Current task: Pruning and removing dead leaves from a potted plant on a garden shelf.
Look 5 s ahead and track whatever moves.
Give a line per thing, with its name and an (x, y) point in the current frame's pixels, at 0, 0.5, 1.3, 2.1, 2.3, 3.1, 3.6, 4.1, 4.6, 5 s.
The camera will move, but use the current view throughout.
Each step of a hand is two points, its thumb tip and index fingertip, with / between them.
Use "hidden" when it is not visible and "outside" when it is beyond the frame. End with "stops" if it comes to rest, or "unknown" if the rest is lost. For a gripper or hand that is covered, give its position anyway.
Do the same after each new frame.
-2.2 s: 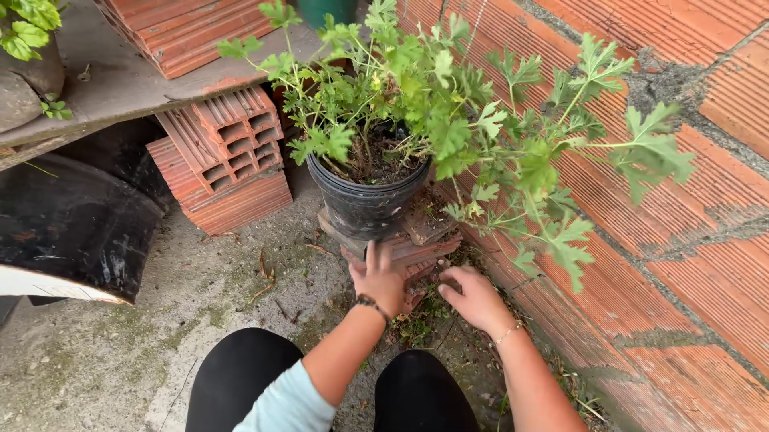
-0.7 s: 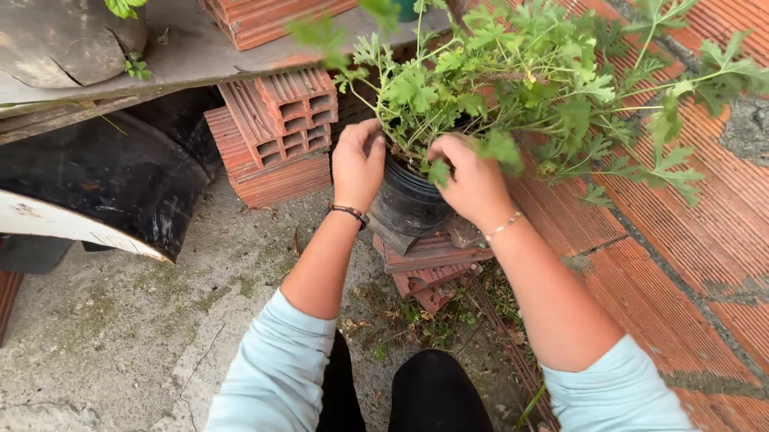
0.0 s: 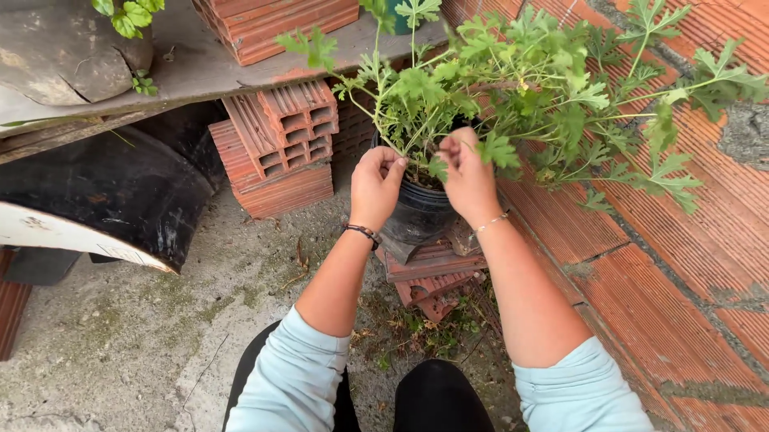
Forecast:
small green leafy sprig: hidden hidden (295, 83) (334, 157) (423, 171) (426, 162) (403, 181) (418, 208) (394, 259) (356, 297)
left hand: (404, 161)/(399, 163) (406, 165)/(401, 167) (407, 158)/(406, 153) (374, 171)/(378, 172) (416, 170)/(403, 163) (396, 137)/(384, 146) (396, 140)/(403, 141) (424, 187)/(432, 170) (427, 177)/(430, 168) (414, 188)/(419, 187)

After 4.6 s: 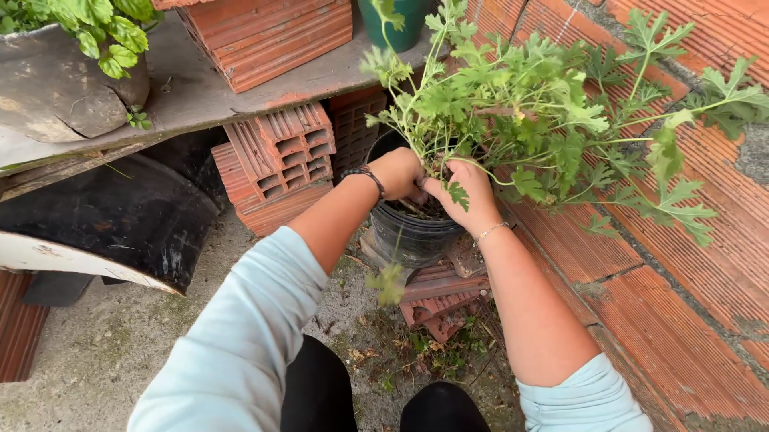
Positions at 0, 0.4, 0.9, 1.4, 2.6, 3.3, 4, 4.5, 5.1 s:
small green leafy sprig: (387, 283) (343, 330) (343, 330) (343, 330) (343, 330) (343, 330) hidden hidden hidden
dry brown stem piece: hidden hidden hidden hidden hidden hidden hidden (423, 201) (510, 218)
left hand: (418, 200)/(421, 190) (399, 219)/(405, 217) (398, 196)/(398, 187) (423, 205)/(411, 174) (403, 187)/(412, 186) (432, 172)/(405, 177) (429, 168)/(403, 180) (417, 162)/(405, 178) (422, 158)/(402, 182)
right hand: (425, 184)/(444, 178) (425, 184)/(433, 175) (423, 187)/(434, 178) (426, 187)/(436, 176) (426, 185)/(435, 173) (445, 201)/(442, 201) (411, 211)/(420, 213) (435, 209)/(440, 210) (529, 197)/(513, 210)

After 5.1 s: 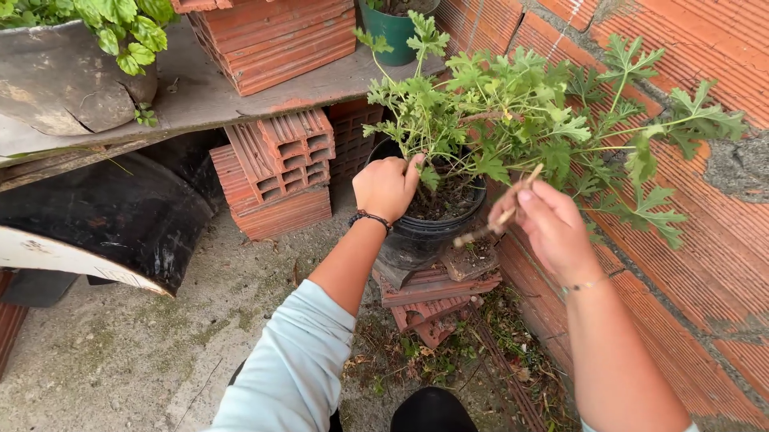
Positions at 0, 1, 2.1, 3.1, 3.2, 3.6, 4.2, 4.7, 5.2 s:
leafy geranium in black pot: (433, 166) (426, 163) (430, 162) (444, 162) stops
left hand: (423, 158)/(403, 182) (425, 175)/(402, 184) (414, 170)/(398, 172) (460, 189)/(460, 183) (469, 184)/(479, 170) (441, 166)/(477, 139) (438, 167)/(474, 135) (440, 169)/(475, 132) (438, 165)/(471, 130)
right hand: (522, 193)/(507, 205) (460, 164)/(458, 165) (439, 204)/(451, 210) (502, 165)/(498, 150) (497, 163)/(491, 148) (480, 171)/(469, 160) (478, 172)/(474, 168) (460, 185)/(464, 186) (466, 169)/(467, 149)

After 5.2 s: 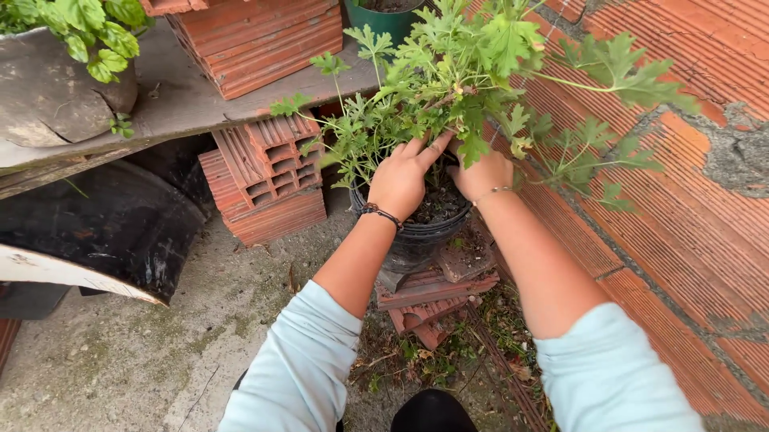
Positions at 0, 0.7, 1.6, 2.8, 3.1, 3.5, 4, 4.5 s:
right hand: (450, 170)/(452, 148) (465, 157)/(460, 159) (492, 195)/(490, 195) (454, 133)/(449, 134) (477, 152)/(475, 170) (476, 112)/(476, 105) (468, 100)/(462, 98) (521, 206)/(520, 177)

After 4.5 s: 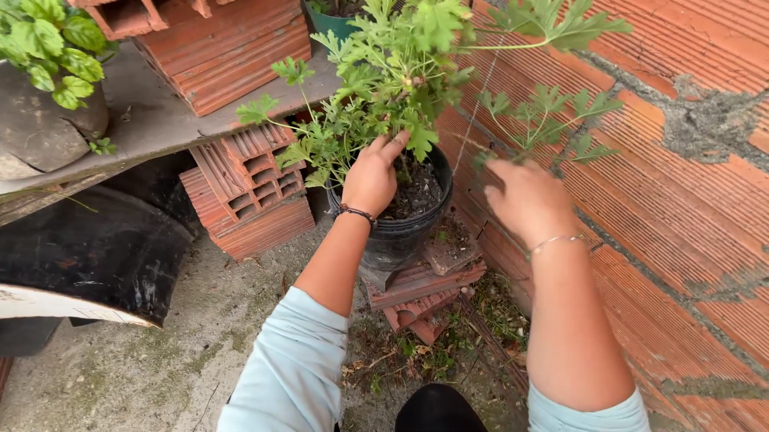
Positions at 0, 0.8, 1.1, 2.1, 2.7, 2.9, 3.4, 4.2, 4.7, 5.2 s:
left hand: (385, 165)/(406, 131) (390, 163)/(393, 155) (400, 161)/(396, 160) (384, 165)/(409, 127) (381, 169)/(406, 126) (383, 169)/(406, 126) (381, 171)/(403, 131) (381, 171)/(403, 134) (385, 168)/(404, 132) (380, 168)/(407, 129)
right hand: (488, 190)/(484, 162) (433, 175)/(428, 169) (425, 179)/(429, 170) (429, 187)/(424, 179) (417, 189)/(396, 169) (429, 191)/(399, 180) (432, 197)/(412, 205) (428, 186)/(414, 188) (418, 218)/(415, 208) (453, 186)/(446, 182)

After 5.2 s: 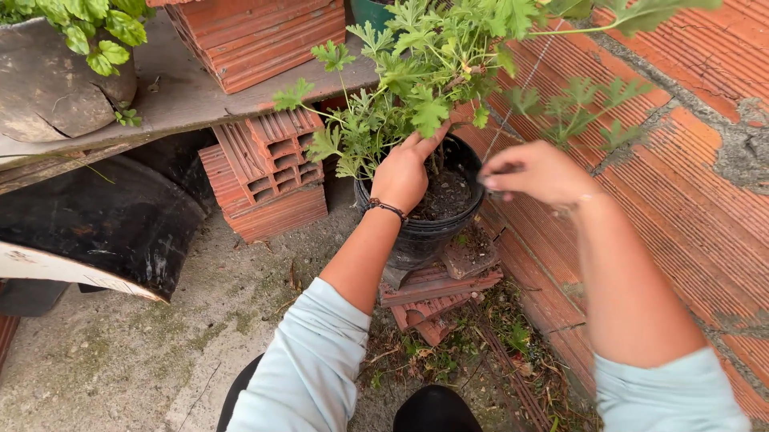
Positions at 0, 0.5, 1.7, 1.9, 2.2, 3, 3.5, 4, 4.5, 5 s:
leafy geranium in black pot: (425, 158) (426, 157) (428, 150) (430, 150) (433, 148) (432, 147) stops
left hand: (414, 161)/(448, 122) (416, 162)/(440, 139) (433, 184)/(442, 183) (437, 148)/(437, 148) (441, 126)/(438, 125) (436, 122)/(432, 105) (432, 128)/(423, 124) (439, 140)/(430, 128) (427, 141)/(424, 140) (464, 197)/(466, 175)
right hand: (489, 187)/(481, 182) (437, 173)/(447, 163) (469, 194)/(484, 161) stops

